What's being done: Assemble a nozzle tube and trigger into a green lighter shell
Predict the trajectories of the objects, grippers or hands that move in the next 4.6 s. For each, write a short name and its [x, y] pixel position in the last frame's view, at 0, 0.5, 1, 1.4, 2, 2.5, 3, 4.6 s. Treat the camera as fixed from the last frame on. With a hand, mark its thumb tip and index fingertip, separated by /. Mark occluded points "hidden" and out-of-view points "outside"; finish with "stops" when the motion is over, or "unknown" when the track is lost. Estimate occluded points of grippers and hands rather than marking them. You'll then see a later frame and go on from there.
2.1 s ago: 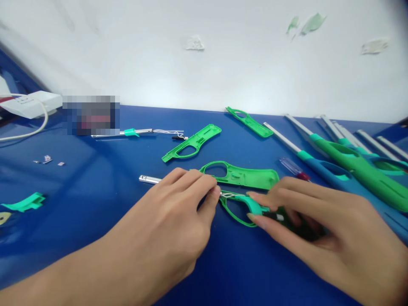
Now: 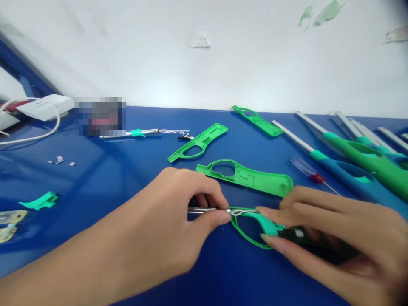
silver nozzle tube with wires: [191, 210] [182, 206] [185, 203] [183, 200] [185, 198] [183, 198] [184, 199] hidden
left hand: [237, 202]/[238, 202] [209, 197]/[217, 218] [216, 198]/[237, 200] [208, 197]/[249, 219] [191, 210]/[254, 218] [196, 205]/[255, 212] [230, 216]/[272, 219] unknown
right hand: [268, 226]/[257, 225] [266, 231]/[255, 229] [265, 230]/[257, 228] [262, 225]/[264, 236] [284, 221]/[250, 210] [271, 216]/[282, 229] [269, 236]/[282, 238] [274, 227]/[285, 233]

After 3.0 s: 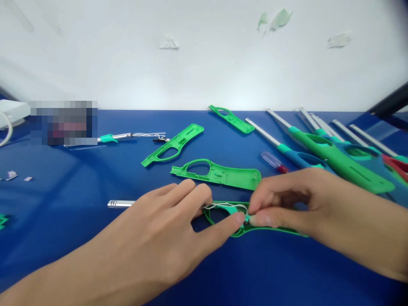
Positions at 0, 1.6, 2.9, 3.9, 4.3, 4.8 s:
green lighter shell half: [249, 223] [252, 220] [251, 219] [252, 218] [251, 215] [250, 219]
silver nozzle tube with wires: [156, 205] hidden [152, 212] [162, 210] [155, 208] [152, 211]
right hand: [238, 230]/[254, 230] [244, 221]/[254, 225] [264, 225]/[252, 233] [250, 243]/[261, 227] [244, 218]/[267, 230] [242, 231]/[268, 229]

